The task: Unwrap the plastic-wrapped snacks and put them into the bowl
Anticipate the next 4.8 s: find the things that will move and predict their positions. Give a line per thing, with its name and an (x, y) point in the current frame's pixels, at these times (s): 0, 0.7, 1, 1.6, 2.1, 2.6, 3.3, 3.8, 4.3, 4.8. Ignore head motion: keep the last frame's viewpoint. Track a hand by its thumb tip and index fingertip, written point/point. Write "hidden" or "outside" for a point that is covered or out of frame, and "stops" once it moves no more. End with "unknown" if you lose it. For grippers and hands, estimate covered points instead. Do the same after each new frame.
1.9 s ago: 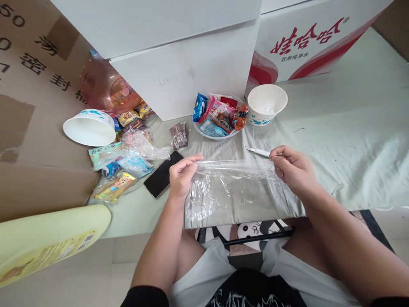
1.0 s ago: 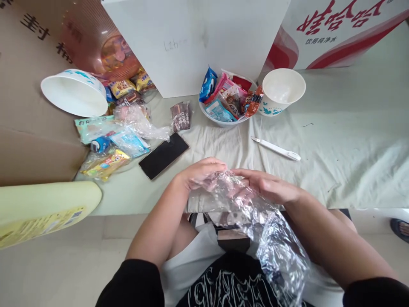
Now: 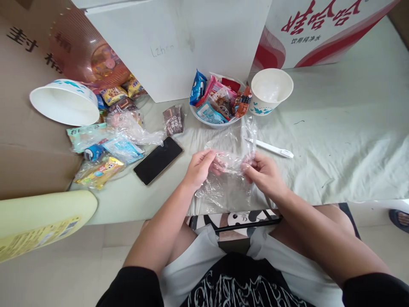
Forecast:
clear plastic wrap sheet: (229, 166) (230, 179) (233, 180) (227, 179) (228, 179) (227, 178) (224, 171) (223, 172) (230, 171) (236, 158)
left hand: (219, 150)/(223, 157) (220, 163)/(218, 165) (222, 165)/(224, 169) (222, 166)/(222, 163) (221, 166)/(221, 165) (222, 165)/(221, 164) (214, 155)/(210, 145) (219, 168)/(210, 141) (217, 169)/(220, 163) (216, 160)/(210, 156)
right hand: (236, 165)/(244, 166) (246, 161)/(247, 163) (250, 161)/(248, 169) (238, 167)/(240, 160) (240, 166)/(240, 162) (241, 165)/(240, 163) (242, 165)/(242, 166) (235, 171)/(237, 161) (244, 166)/(244, 162) (244, 164)/(253, 150)

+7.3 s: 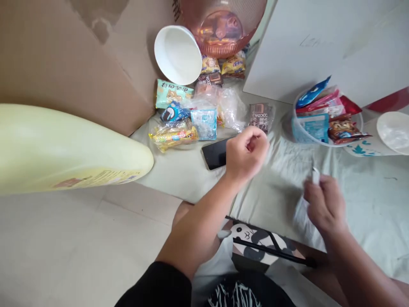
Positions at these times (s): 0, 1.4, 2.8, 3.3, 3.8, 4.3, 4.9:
white utility knife: hidden (346, 191) (359, 186) stops
clear plastic wrap sheet: (260, 117) (281, 162) (256, 170) (277, 178) (278, 174) (280, 177) (275, 178)
brown snack packet: (259, 117) (280, 162) (262, 177) (280, 178) (276, 173) (279, 176) (275, 178)
left hand: (265, 138)/(264, 146) (330, 161)/(319, 162) (271, 147)/(264, 142) (284, 156)/(272, 153) (278, 169)/(283, 163) (286, 165)/(282, 170) (292, 171)/(290, 177)

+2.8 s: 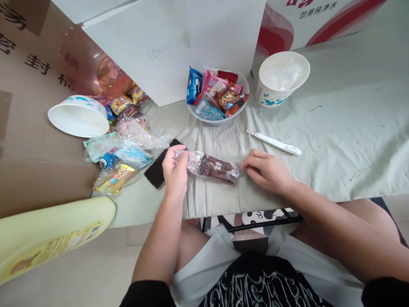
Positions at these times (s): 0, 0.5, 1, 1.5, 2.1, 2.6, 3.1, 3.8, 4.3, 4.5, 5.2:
clear plastic wrap sheet: (210, 166) (229, 164) (229, 159) (231, 161) (227, 165) (230, 166) (231, 167) (234, 162) (233, 170) (235, 170) (233, 167)
brown snack packet: (219, 169) (232, 162) (229, 159) (231, 160) (228, 164) (231, 166) (232, 167) (235, 162) (233, 170) (233, 170) (233, 166)
left hand: (186, 151)/(183, 149) (200, 153)/(194, 154) (209, 163)/(210, 155) (206, 159)/(207, 164) (209, 163)/(211, 169) (209, 162)/(211, 167) (210, 160)/(211, 166) (214, 163)/(214, 161) (206, 155)/(208, 160) (205, 165)/(205, 159) (200, 159)/(189, 157)
right hand: (248, 167)/(239, 169) (266, 158)/(261, 163) (253, 161)/(247, 152) (263, 153)/(261, 154) (245, 168)/(236, 158) (247, 160)/(243, 159) (255, 159)/(247, 158) (258, 154)/(256, 158) (267, 152)/(265, 152) (276, 162)/(261, 155) (272, 151)/(270, 147)

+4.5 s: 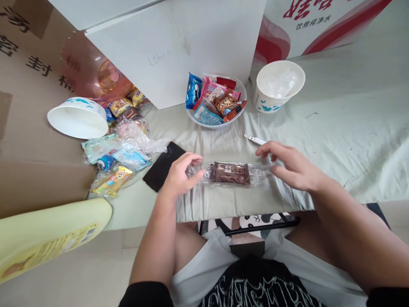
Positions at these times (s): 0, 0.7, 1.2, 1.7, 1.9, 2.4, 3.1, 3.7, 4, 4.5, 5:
clear plastic wrap sheet: (233, 174) (232, 170) (232, 169) (229, 170) (230, 170) (228, 165) (230, 164) (231, 158) (234, 158) (245, 153) (223, 158)
brown snack packet: (231, 173) (232, 169) (232, 169) (232, 169) (232, 170) (231, 164) (230, 162) (232, 156) (234, 155) (231, 154) (232, 159)
left hand: (203, 169)/(203, 162) (199, 163)/(187, 160) (198, 168)/(192, 176) (189, 158)/(187, 174) (190, 157)/(192, 168) (188, 156)/(192, 164) (209, 175)/(209, 178) (185, 150)/(190, 156) (183, 147)/(184, 153) (229, 183)/(221, 163) (212, 157)/(208, 174)
right hand: (273, 168)/(258, 160) (269, 156)/(267, 152) (268, 154)/(266, 150) (263, 154)/(267, 150) (261, 158)/(261, 152) (268, 151)/(261, 152) (253, 164)/(249, 166) (271, 139)/(274, 140) (278, 133)/(283, 132) (259, 170)/(258, 176) (239, 175)/(236, 157)

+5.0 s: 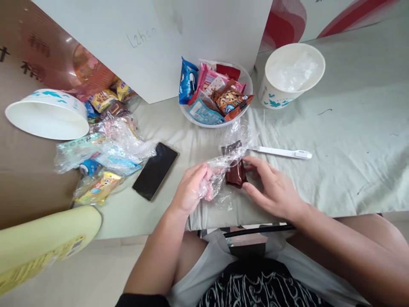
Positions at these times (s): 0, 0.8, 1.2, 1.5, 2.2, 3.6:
clear plastic wrap sheet: (224, 164) (216, 170) (193, 174) (187, 204) (218, 223) (196, 208)
brown snack packet: (235, 165) (237, 181) (300, 131) (217, 73) (250, 106) (205, 80)
brown snack packet: hidden hidden (262, 134) (201, 112) stops
left hand: (211, 163)/(207, 182) (202, 154)/(197, 183) (168, 154)/(169, 182) (177, 172)/(175, 196) (200, 202)/(197, 212) (204, 191)/(187, 210)
right hand: (243, 183)/(239, 162) (234, 187)/(230, 180) (275, 147)/(284, 102) (230, 161)/(214, 111) (253, 125)/(246, 108) (198, 89)/(198, 77)

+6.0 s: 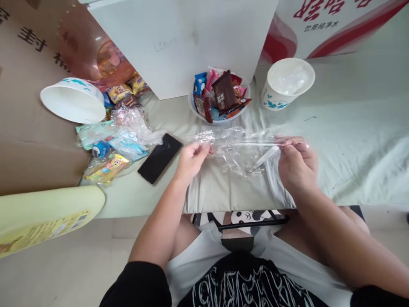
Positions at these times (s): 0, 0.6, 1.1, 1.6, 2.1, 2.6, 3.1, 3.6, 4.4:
clear plastic wrap sheet: (240, 148) (231, 148) (231, 152) (254, 177) (230, 204) (232, 167) (232, 160) (232, 164) (232, 157)
left hand: (214, 150)/(209, 146) (181, 136)/(172, 136) (186, 143)/(183, 136) (182, 144)/(178, 156) (207, 147)/(212, 161) (231, 162)/(230, 150) (213, 150)/(205, 140) (213, 152)/(203, 141) (220, 154)/(218, 147)
right hand: (283, 141)/(284, 148) (283, 136)/(293, 137) (265, 148)/(261, 136) (312, 150)/(293, 165) (231, 201)/(231, 194) (241, 161)/(245, 154) (251, 159)/(248, 162) (247, 161)/(246, 162) (253, 158)/(249, 154)

